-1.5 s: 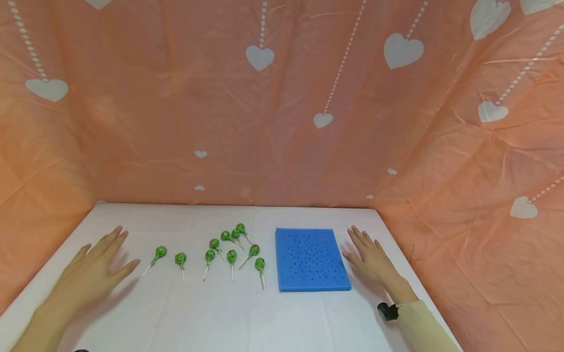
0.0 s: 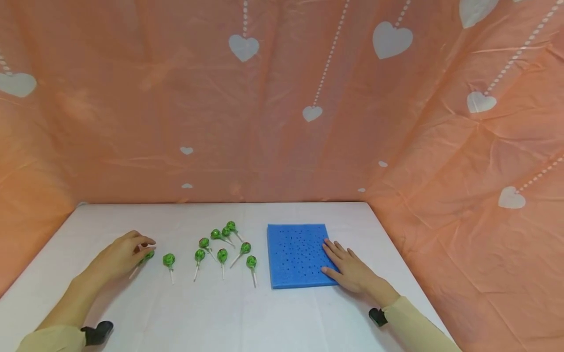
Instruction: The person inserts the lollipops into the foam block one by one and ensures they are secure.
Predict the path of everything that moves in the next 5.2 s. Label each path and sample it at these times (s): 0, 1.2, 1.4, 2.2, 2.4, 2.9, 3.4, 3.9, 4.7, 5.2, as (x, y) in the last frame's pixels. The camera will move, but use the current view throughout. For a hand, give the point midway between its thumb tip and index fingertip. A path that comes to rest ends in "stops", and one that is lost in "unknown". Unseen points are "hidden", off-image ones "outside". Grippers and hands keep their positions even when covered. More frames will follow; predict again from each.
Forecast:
green lollipop: (147, 257) (146, 257) (146, 253) (174, 225) (188, 221) (218, 215) (246, 214) (263, 214) (275, 217) (278, 220)
left hand: (149, 249) (148, 247) (148, 241) (171, 220) (185, 216) (213, 211) (242, 210) (259, 209) (273, 212) (277, 215)

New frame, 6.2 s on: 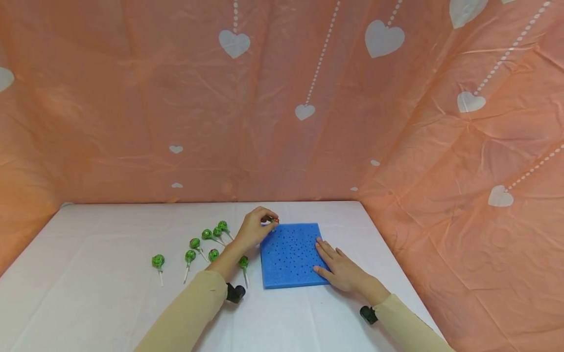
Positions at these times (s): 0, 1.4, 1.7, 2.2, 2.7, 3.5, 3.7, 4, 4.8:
green lollipop: (244, 265) (244, 265) (244, 265) (244, 265) (245, 265) (245, 265) (245, 264) (247, 261) (250, 252)
left hand: (274, 221) (253, 230) (245, 244) (241, 257) (242, 260) (244, 261) (244, 260) (244, 258) (248, 249)

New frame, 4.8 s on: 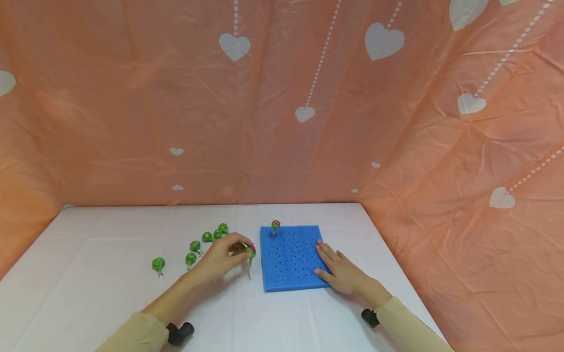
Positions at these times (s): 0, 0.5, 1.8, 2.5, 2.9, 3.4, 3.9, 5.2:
green lollipop: (250, 254) (258, 240) (283, 220) (282, 222) stops
left hand: (249, 252) (256, 238) (281, 216) (280, 218) (281, 220) (281, 222) (281, 224) (263, 215)

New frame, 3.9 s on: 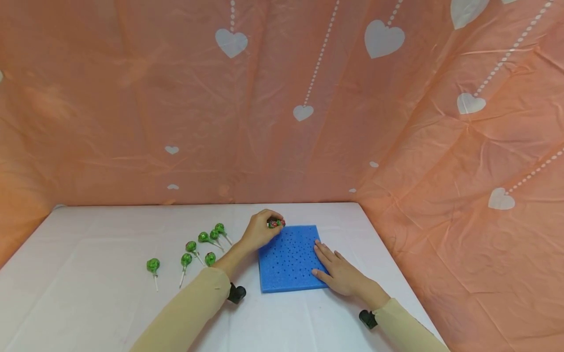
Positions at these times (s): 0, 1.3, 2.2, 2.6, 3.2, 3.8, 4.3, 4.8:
green lollipop: hidden (235, 253) (235, 253) (235, 253) (237, 254) (237, 254) (243, 245) (253, 232)
left hand: (279, 224) (260, 215) (233, 243) (235, 249) (237, 252) (237, 251) (241, 243) (252, 231)

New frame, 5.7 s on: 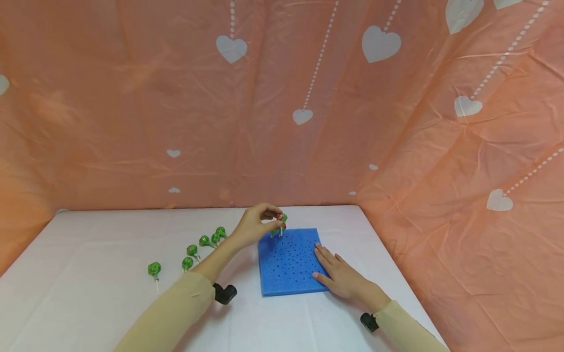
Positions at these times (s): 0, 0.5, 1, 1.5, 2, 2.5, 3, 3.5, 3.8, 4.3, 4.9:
left hand: (278, 218) (290, 214) (290, 217) (288, 219) (288, 221) (288, 225) (288, 226) (287, 223) (281, 217) (254, 215) (210, 236)

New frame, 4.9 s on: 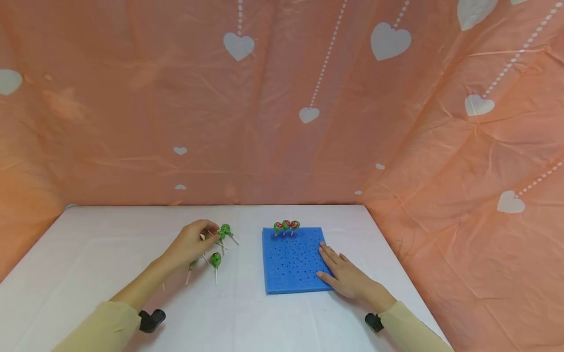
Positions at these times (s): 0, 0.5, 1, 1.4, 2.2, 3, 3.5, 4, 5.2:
green lollipop: (216, 262) (216, 262) (217, 263) (218, 263) (236, 272) (237, 270) (241, 264) (262, 249) (301, 219)
left hand: (215, 234) (215, 254) (216, 259) (216, 259) (227, 262) (234, 268) (239, 262) (259, 245) (300, 216)

